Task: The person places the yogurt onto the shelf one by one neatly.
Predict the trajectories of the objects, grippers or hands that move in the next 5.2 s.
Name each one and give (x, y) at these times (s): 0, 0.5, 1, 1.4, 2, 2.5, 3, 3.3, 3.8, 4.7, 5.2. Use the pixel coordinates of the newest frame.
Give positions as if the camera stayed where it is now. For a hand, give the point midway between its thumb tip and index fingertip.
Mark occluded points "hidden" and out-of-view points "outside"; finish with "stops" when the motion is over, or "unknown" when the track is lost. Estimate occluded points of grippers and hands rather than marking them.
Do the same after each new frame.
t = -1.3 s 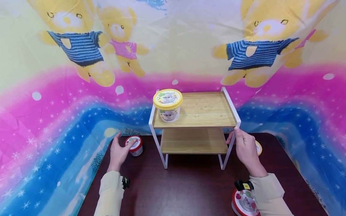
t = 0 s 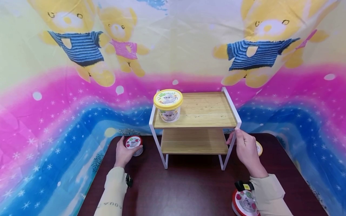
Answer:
left hand: (132, 141) (133, 143) (131, 145) (133, 143) (134, 147) (132, 149) (133, 144) (134, 143) (135, 145) (135, 148) (135, 149)

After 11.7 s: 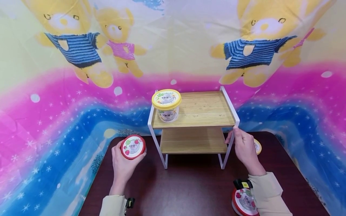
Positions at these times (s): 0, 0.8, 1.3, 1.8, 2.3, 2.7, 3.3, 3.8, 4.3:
yogurt cup with red lid: (134, 148) (137, 149) (139, 151) (141, 151) (144, 151) (146, 153) (152, 154) (155, 154) (158, 154)
left hand: (134, 146) (138, 148) (140, 149) (143, 149) (146, 150) (148, 152) (154, 154) (157, 154) (161, 153)

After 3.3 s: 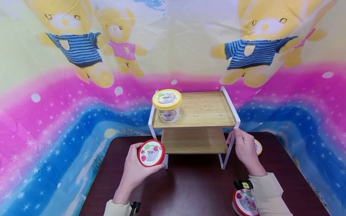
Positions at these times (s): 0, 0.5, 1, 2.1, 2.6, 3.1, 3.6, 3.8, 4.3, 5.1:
yogurt cup with red lid: (152, 154) (156, 154) (159, 154) (168, 153) (171, 153) (175, 152) (176, 148) (176, 146) (177, 144) (179, 141)
left hand: (155, 154) (158, 154) (161, 154) (170, 153) (174, 152) (179, 151) (179, 147) (179, 146) (180, 143) (181, 140)

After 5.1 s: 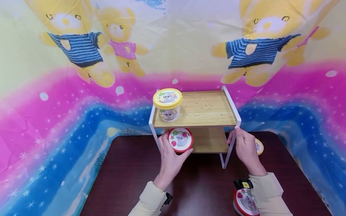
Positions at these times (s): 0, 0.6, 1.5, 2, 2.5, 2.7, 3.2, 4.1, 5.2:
yogurt cup with red lid: (180, 140) (179, 138) (177, 135) stops
left hand: (182, 139) (182, 135) (179, 133) (179, 132) (179, 132) (178, 131) (178, 131) (181, 130) (180, 135)

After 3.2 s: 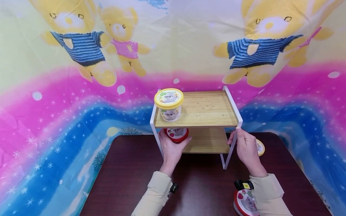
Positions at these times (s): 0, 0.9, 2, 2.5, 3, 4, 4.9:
left hand: (179, 131) (182, 129) (181, 134) (181, 138) (176, 138) (165, 138) (155, 135)

